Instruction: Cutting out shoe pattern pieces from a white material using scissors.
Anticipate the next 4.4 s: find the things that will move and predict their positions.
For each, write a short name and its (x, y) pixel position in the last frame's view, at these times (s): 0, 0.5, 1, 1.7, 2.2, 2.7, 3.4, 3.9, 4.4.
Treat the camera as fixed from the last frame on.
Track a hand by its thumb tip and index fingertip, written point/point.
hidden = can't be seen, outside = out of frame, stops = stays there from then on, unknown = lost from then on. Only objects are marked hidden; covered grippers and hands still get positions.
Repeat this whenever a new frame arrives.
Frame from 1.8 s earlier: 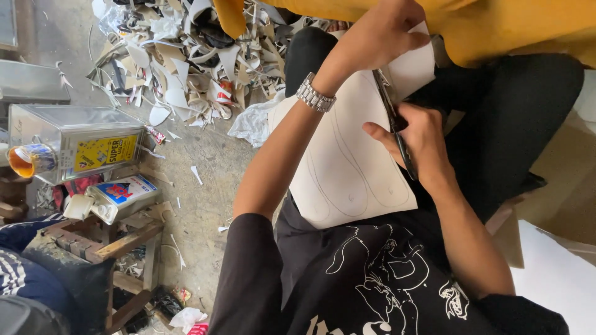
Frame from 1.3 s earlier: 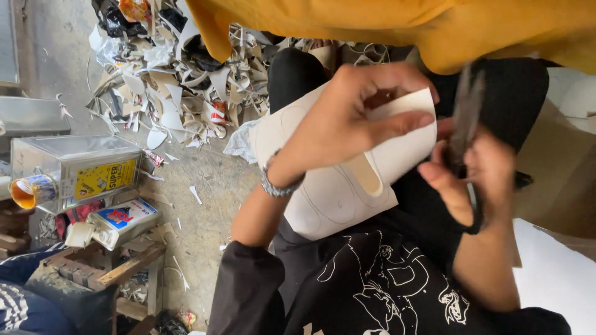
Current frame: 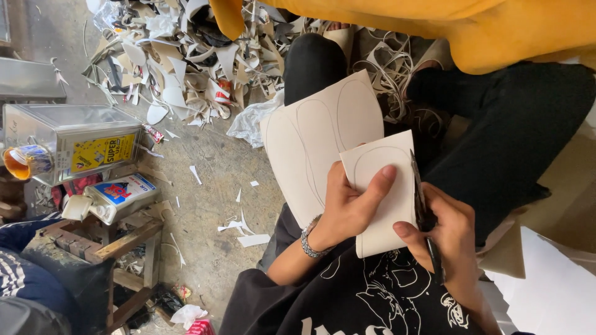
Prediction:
dark metal scissors: (424, 214) (430, 217) (434, 224) (445, 226) (452, 220) (432, 201) (435, 214) (429, 219) (431, 224)
white insole-shaped pattern piece: (382, 191) (383, 188) (381, 197) (371, 208) (382, 196) (373, 161) (361, 179) (351, 179) (344, 171)
left hand: (390, 166)/(393, 169) (396, 174)/(383, 194) (400, 188)/(400, 205) (396, 203)/(363, 213) (361, 207)/(401, 198) (403, 178)/(418, 200) (409, 177)/(420, 199) (396, 181)/(401, 192) (398, 185)/(383, 195)
right hand: (393, 226)/(410, 214) (390, 231)/(427, 226) (390, 236)/(425, 224) (400, 249)/(436, 224) (404, 238)/(438, 212) (381, 206)/(417, 190) (397, 227)/(415, 198) (386, 234)/(412, 210) (386, 239)/(417, 220)

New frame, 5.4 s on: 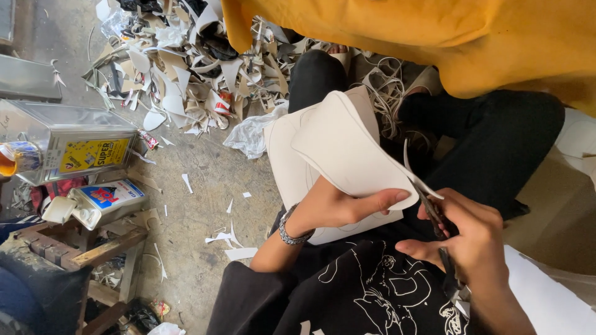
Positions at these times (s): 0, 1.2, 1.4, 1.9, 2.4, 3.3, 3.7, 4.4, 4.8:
dark metal scissors: (440, 229) (438, 225) (438, 226) (435, 230) (432, 230) (430, 222) (429, 220) (432, 222) (435, 222)
white insole-shaped pattern piece: (349, 154) (358, 148) (353, 144) (357, 151) (338, 140) (349, 140) (356, 145) (357, 148) (360, 154)
left hand: (402, 198)/(394, 203) (394, 182)/(390, 187) (399, 186)/(391, 195) (370, 165)/(367, 180) (378, 171)/(373, 192) (390, 178)/(390, 181) (394, 185)/(397, 183) (391, 174)/(386, 170) (393, 178)/(390, 180)
right hand: (394, 241)/(427, 221) (392, 236)/(441, 227) (389, 242)/(424, 210) (388, 239)/(431, 225) (382, 234)/(422, 217) (389, 240)/(424, 213) (389, 240)/(424, 217) (387, 246)/(429, 219) (394, 258)/(426, 209)

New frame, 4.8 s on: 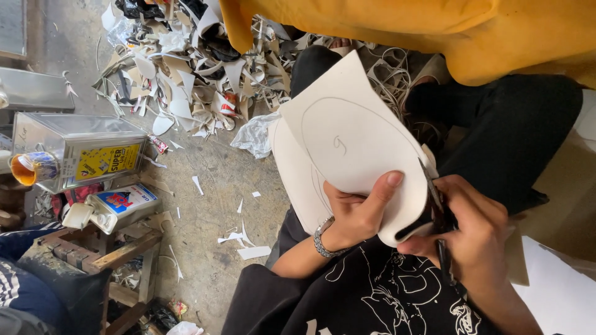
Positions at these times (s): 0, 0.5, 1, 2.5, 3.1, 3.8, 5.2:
dark metal scissors: (440, 214) (442, 214) (444, 216) (447, 218) (446, 216) (448, 216) (455, 211)
white insole-shaped pattern piece: (359, 147) (368, 154) (372, 164) (390, 176) (392, 183) (397, 192) (387, 195)
left hand: (394, 171)/(391, 172) (400, 180)/(398, 179) (399, 188)/(397, 170) (402, 188)/(378, 209) (400, 186)/(373, 212) (407, 192)/(392, 206) (358, 196)/(375, 198)
right hand: (398, 252)/(431, 201) (401, 251)/(435, 199) (400, 238)/(437, 210) (402, 239)/(443, 206) (404, 254)/(442, 204) (406, 246)/(456, 217) (408, 231)/(445, 205)

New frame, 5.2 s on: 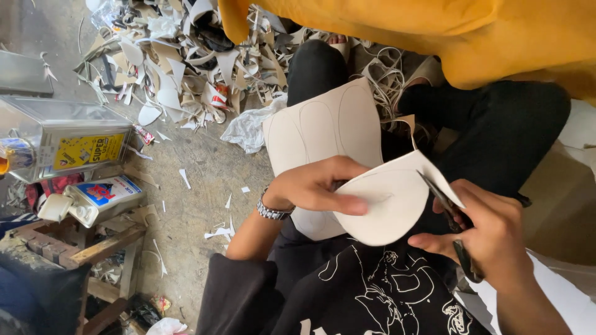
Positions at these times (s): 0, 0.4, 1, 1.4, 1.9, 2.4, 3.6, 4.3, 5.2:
dark metal scissors: (454, 218) (432, 195) (438, 209) (446, 213) (445, 218) (452, 228) (464, 222) (454, 221) (460, 218)
white insole-shaped pattern piece: (389, 200) (379, 156) (354, 176) (357, 177) (353, 170) (355, 174) (371, 153) (356, 144) (368, 150)
left hand: (360, 200)/(377, 203) (420, 226)/(425, 180) (423, 186)/(420, 186) (421, 193)/(417, 212) (418, 191)/(430, 201) (420, 201)/(426, 211) (413, 202)/(411, 179) (383, 179)/(391, 174) (408, 194)/(405, 189)
right hand: (408, 236)/(445, 210) (390, 213)/(421, 192) (392, 228)/(425, 198) (403, 233)/(429, 203) (399, 238)/(428, 199) (414, 261)/(433, 204) (417, 238)/(457, 214) (409, 239)/(454, 218) (413, 245)/(456, 210)

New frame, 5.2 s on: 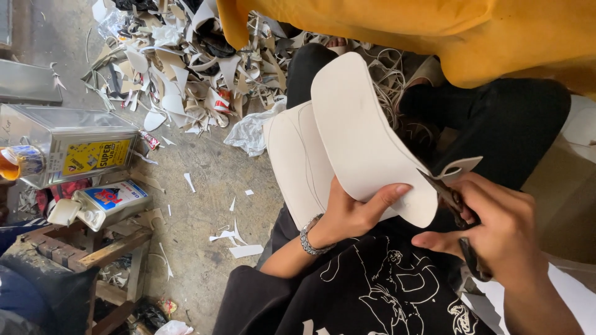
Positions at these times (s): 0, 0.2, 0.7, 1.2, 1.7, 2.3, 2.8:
dark metal scissors: (458, 210) (459, 209) (452, 211) (448, 213) (444, 211) (448, 214) (442, 213)
white insole-shaped pattern piece: (365, 144) (370, 138) (364, 138) (372, 142) (373, 142) (395, 142) (393, 148)
left hand: (405, 187)/(403, 182) (405, 188)/(408, 178) (388, 175)/(374, 204) (393, 181)/(371, 209) (397, 183)/(384, 205) (397, 181)/(381, 193) (400, 171)/(390, 193)
right hand: (411, 238)/(454, 203) (416, 234)/(471, 222) (407, 242)/(449, 209) (404, 250)/(444, 208) (397, 241)/(437, 203) (401, 235)/(444, 212) (399, 242)/(439, 210)

